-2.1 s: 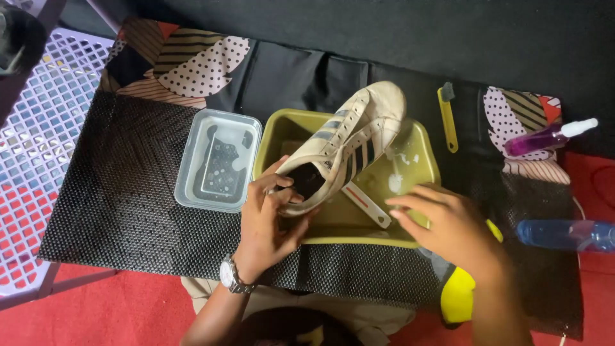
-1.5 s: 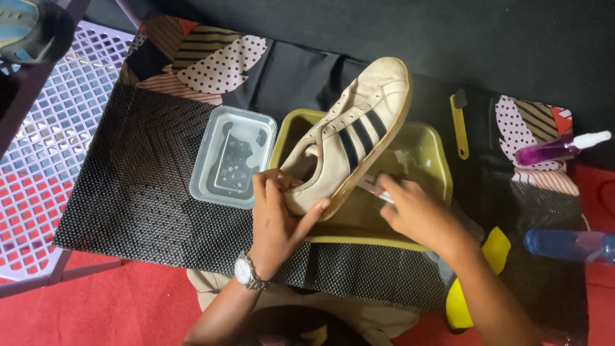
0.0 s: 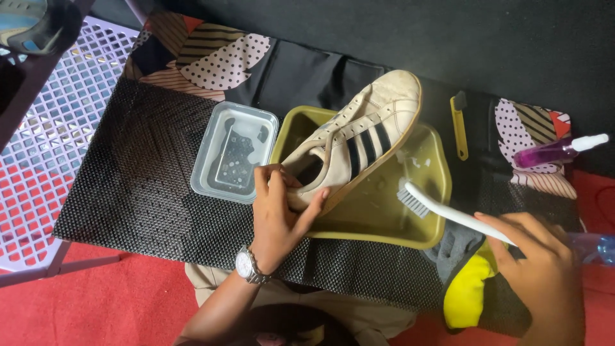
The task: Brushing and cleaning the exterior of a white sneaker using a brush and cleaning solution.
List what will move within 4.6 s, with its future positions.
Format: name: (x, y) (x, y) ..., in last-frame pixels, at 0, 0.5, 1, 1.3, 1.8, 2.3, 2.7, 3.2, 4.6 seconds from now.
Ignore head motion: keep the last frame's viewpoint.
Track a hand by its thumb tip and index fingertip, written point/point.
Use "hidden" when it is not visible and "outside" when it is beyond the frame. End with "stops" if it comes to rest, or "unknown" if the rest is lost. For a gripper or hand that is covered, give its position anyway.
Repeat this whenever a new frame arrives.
white sneaker with black stripes: (352, 142) (354, 144) (349, 155) (353, 152) (351, 156) (352, 157) (353, 157) (354, 157) (360, 148)
white scrub brush with grey bristles: (452, 214) (493, 179) (294, 94) (264, 127) (255, 128) (259, 127) (256, 122) (253, 116) (472, 107)
left hand: (325, 192)/(295, 187) (333, 210)/(297, 182) (328, 209)/(298, 186) (322, 212)/(307, 187) (320, 211)/(309, 193) (319, 213)/(308, 195) (318, 212)/(311, 196) (316, 213)/(308, 197) (331, 211)/(303, 187)
right hand: (496, 229)/(479, 217) (512, 196)/(521, 184) (342, 103)/(313, 84) (308, 111)/(283, 113) (298, 106)/(272, 118) (297, 98)/(268, 110) (294, 97)/(267, 104) (289, 99)/(272, 102) (489, 153)/(465, 136)

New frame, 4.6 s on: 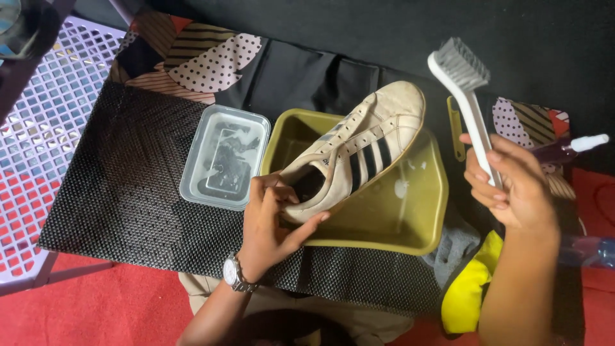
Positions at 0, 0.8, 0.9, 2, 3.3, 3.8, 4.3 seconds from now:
white sneaker with black stripes: (354, 154) (346, 155) (346, 156) (346, 167) (351, 167) stops
white scrub brush with grey bristles: (469, 111) (450, 170) (449, 172) (470, 153) (435, 195) (458, 162) (442, 191)
left hand: (325, 218)/(295, 194) (311, 209)/(284, 181) (329, 223)/(279, 184) (313, 222)/(275, 170) (315, 222)/(280, 174) stops
right hand: (486, 158)/(462, 141) (470, 205)/(449, 192) (473, 205)/(444, 189) (479, 176)/(486, 158) (452, 209)/(452, 196) (470, 180)/(473, 167) (456, 204)/(459, 191)

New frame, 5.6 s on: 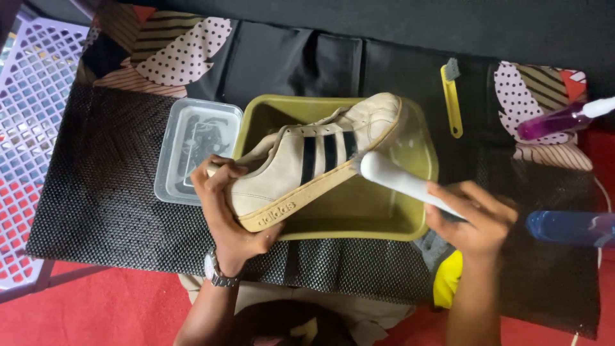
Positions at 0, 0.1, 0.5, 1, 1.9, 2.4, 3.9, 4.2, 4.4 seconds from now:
white scrub brush with grey bristles: (411, 185) (436, 162) (408, 180) (439, 147) (445, 154) (444, 154) (413, 179) (426, 165) (391, 190)
right hand: (431, 197)/(432, 187) (447, 182)/(459, 167) (438, 197)/(436, 186) (450, 168)/(459, 149) (453, 175)/(463, 157) (452, 173)/(461, 157) (432, 194)/(438, 180) (439, 191)/(445, 179) (416, 203)/(417, 194)

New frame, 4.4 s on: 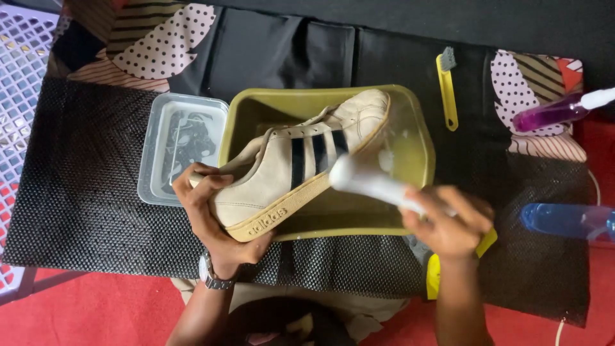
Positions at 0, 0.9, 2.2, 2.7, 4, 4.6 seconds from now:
white sneaker with black stripes: (304, 161) (306, 166) (310, 170) (310, 174) (304, 168) (301, 170)
white scrub brush with grey bristles: (384, 189) (423, 158) (441, 148) (447, 154) (491, 145) (401, 204)
left hand: (267, 229)/(224, 184) (269, 231)/(230, 183) (266, 234)/(225, 191) (267, 237)/(228, 195) (278, 240)/(216, 192) (278, 238)/(212, 193)
right hand: (411, 203)/(411, 193) (433, 176)/(440, 161) (448, 168)/(457, 149) (457, 178)/(469, 157) (490, 181)/(504, 163) (416, 221)/(416, 210)

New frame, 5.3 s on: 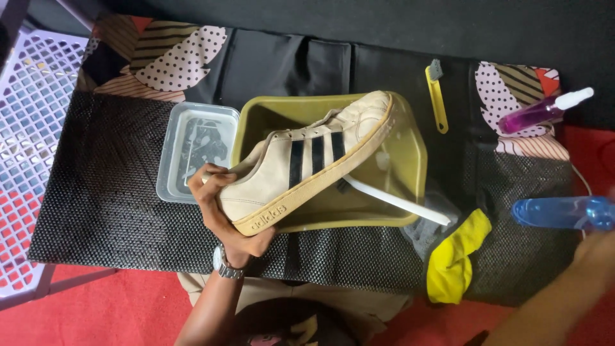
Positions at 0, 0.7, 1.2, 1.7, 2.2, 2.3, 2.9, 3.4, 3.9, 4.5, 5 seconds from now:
white sneaker with black stripes: (307, 161) (296, 161) (292, 161) (288, 159) (290, 160) (289, 159) (292, 158) (292, 160) (295, 160) (288, 159) (296, 159)
white scrub brush with grey bristles: (394, 201) (394, 201) (394, 201) (394, 201) (394, 201) (394, 201) (394, 201) (383, 197) (362, 190) (392, 164) (445, 140)
blue spray bottle: (569, 212) (471, 152) (426, 140) (428, 150) (443, 144) (460, 137) (551, 188) (556, 190) stops
left hand: (270, 226)/(232, 184) (259, 233)/(218, 187) (253, 225)/(217, 186) (252, 227)/(211, 183) (251, 231)/(214, 186) (248, 231)/(212, 185) (254, 226)/(215, 186) (257, 226)/(214, 185) (272, 229)/(216, 182) (252, 229)/(213, 188) (263, 228)/(223, 184)
right hand: outside/(609, 199) (454, 131)/(426, 125) (393, 129)/(387, 131) (390, 125)/(410, 151) (414, 108)/(405, 126) (460, 94)/(432, 98) outside/(583, 162) (405, 193)/(407, 194) (361, 197)/(360, 178) (417, 178)/(397, 158) (461, 161)/(463, 136)

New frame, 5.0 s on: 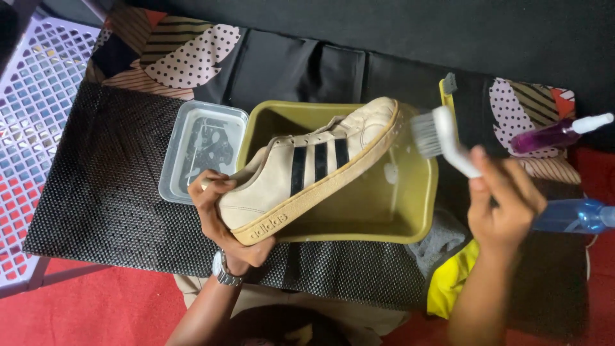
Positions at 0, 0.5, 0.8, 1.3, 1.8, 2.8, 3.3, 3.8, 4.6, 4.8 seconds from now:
white scrub brush with grey bristles: (459, 157) (438, 157) (425, 165) (438, 155) (431, 158) (428, 176) (447, 158) (451, 151) (449, 157) (429, 185)
right hand: (477, 181)/(479, 155) (451, 175)/(459, 163) (443, 177)/(451, 169) (450, 168)/(455, 160) (448, 172)/(455, 166) (443, 187)/(455, 177) (452, 172)/(463, 160) (456, 164)/(466, 153) (454, 167)/(461, 156) (444, 194)/(450, 178)

